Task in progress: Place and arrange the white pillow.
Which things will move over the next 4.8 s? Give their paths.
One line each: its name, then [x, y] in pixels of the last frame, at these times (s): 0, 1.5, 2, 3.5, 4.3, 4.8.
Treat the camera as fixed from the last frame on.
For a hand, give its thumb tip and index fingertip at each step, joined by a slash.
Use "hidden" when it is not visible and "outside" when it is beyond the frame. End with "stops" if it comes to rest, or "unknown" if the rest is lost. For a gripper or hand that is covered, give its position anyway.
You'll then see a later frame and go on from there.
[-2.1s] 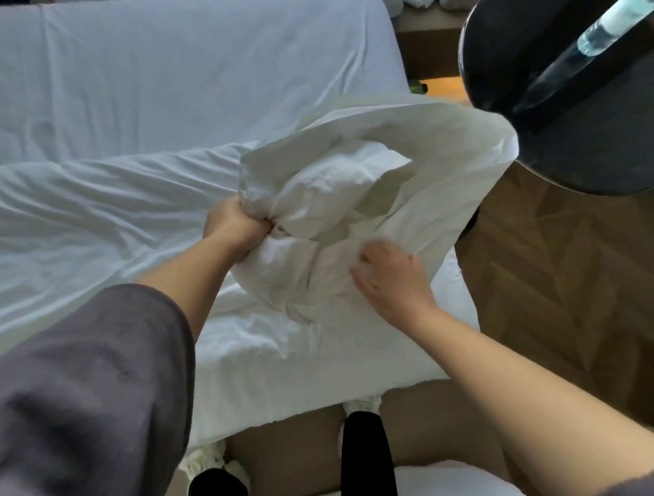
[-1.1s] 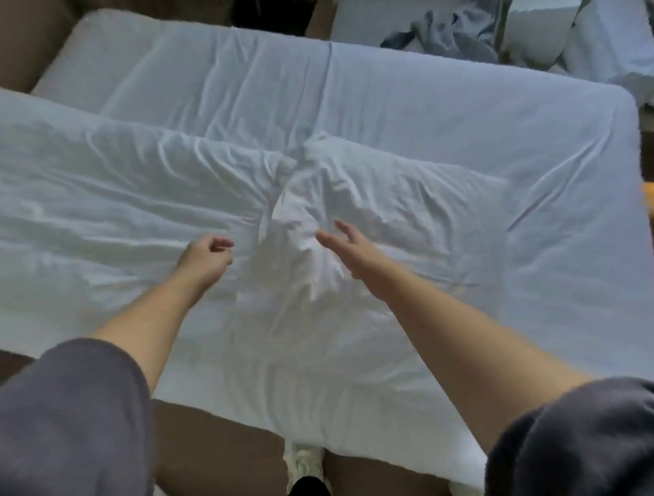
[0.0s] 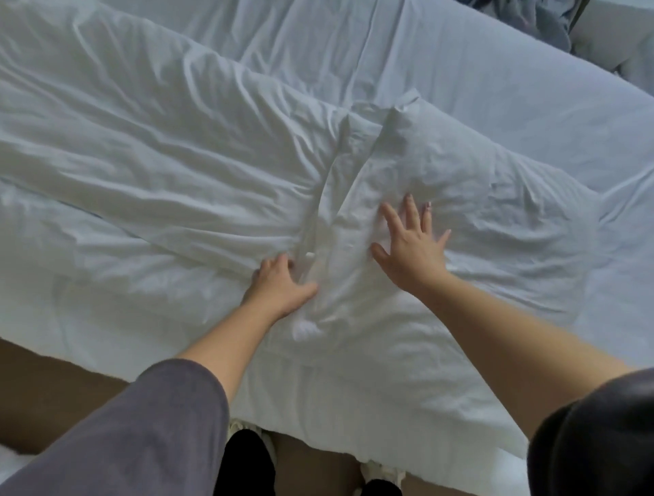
white duvet: [281, 205] [280, 194] [326, 211] [396, 243] [246, 176] [246, 176]
left hand: [320, 286]/[297, 271] [279, 192]/[239, 189] [288, 212]/[245, 211] [429, 274]/[429, 239] [309, 336]/[299, 291] outside/[10, 354]
right hand: [373, 241]/[384, 201] [357, 233]/[374, 204] [506, 274]/[529, 289] [452, 275]/[459, 249] [443, 389]/[455, 350] outside/[216, 377]

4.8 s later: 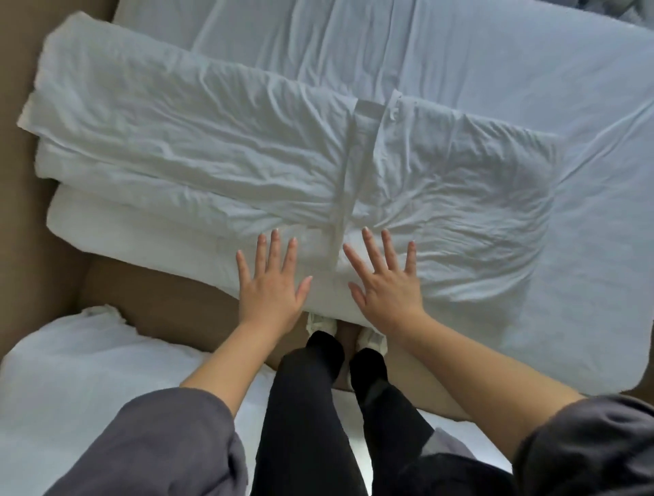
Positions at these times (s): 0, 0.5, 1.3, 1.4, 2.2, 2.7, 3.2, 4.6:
white duvet: [291, 169] [291, 169] [291, 169] [291, 169] [109, 112] [189, 114] [332, 184] [317, 171]
left hand: [308, 274]/[289, 234] [117, 258]/[93, 217] [41, 164]/[21, 149] [56, 160]/[34, 149] [32, 112]/[33, 104] [161, 152]/[162, 152] [262, 245]/[269, 235] [281, 172]/[277, 145]
right hand: [349, 280]/[349, 241] [191, 250]/[195, 208] [51, 149]/[48, 121] [68, 151]/[65, 126] [75, 117]/[75, 117] [169, 135]/[175, 147] [319, 233]/[316, 235] [335, 150]/[360, 130]

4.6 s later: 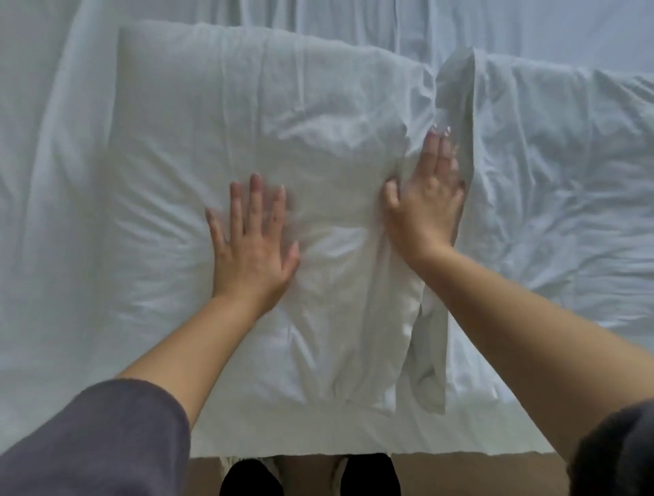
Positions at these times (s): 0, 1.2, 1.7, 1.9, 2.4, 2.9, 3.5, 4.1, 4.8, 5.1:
white duvet: [368, 225] [289, 225] [289, 222] [343, 219] outside [653, 253] outside [631, 236] [651, 234] [593, 233]
left hand: [295, 242]/[274, 188] [208, 244]/[165, 205] [116, 187]/[131, 190] [263, 126]/[270, 101] outside outside outside [636, 227]/[586, 184] [571, 247]/[477, 257] [515, 204]/[465, 228]
right hand: [396, 177]/[442, 128] [284, 229]/[293, 192] [272, 172]/[295, 167] [357, 94]/[321, 125] outside outside outside outside outside outside

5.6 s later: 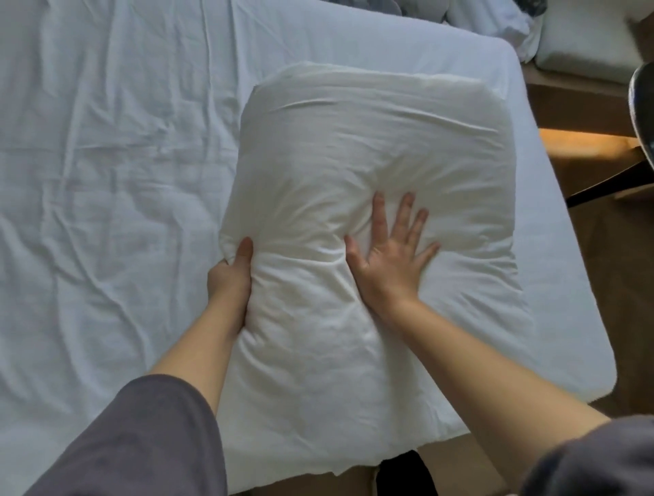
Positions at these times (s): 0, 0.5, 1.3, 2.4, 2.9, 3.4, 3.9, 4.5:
white duvet: [373, 266] [206, 307] outside outside outside outside outside outside
left hand: [245, 238]/[247, 255] [19, 265]/[43, 290] outside outside outside outside outside outside
right hand: [348, 239]/[380, 194] [130, 289]/[184, 224] outside outside outside outside outside outside

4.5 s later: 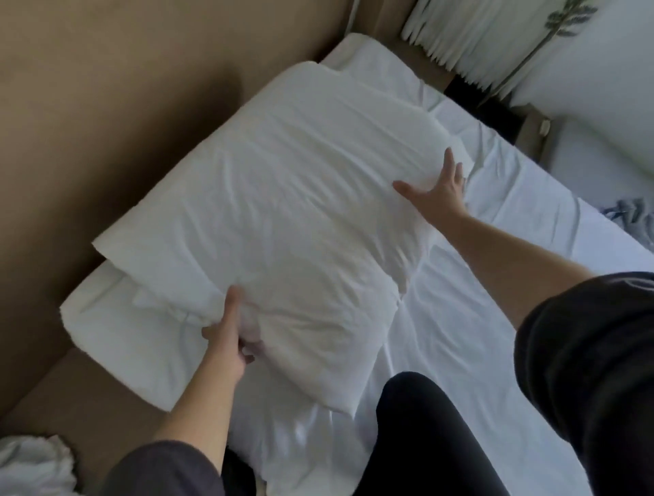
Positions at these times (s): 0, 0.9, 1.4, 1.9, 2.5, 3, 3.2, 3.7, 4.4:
white duvet: [291, 230] [267, 262] [271, 260] [275, 179] [292, 200] [281, 200] [274, 194] [280, 206] [280, 188]
left hand: [232, 278]/[229, 309] [244, 281]/[224, 307] [231, 298]/[224, 298] [245, 177]/[229, 211] [282, 115]/[234, 86] [278, 135]/[234, 112] [292, 67]/[262, 39] [286, 116]/[259, 92] [343, 138]/[309, 113]
right hand: [392, 181]/[447, 151] [355, 171]/[352, 162] [356, 168]/[360, 164] [370, 65]/[378, 68] [318, 89]/[315, 58] [331, 95]/[332, 63] [294, 65]/[282, 34] [303, 91]/[296, 62] [353, 129]/[338, 102]

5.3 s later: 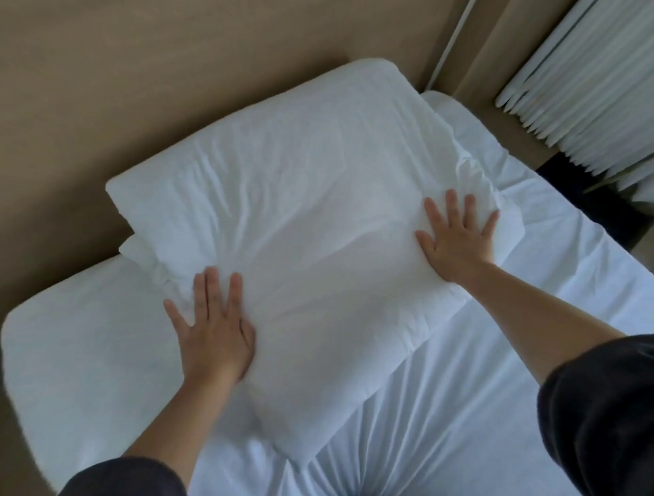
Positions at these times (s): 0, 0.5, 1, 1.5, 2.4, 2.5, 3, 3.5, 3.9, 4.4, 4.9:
white duvet: [317, 245] [340, 209] stops
left hand: [240, 315]/[230, 276] [123, 383]/[120, 325] outside unknown
right hand: [420, 231]/[434, 199] [187, 418]/[206, 362] outside unknown

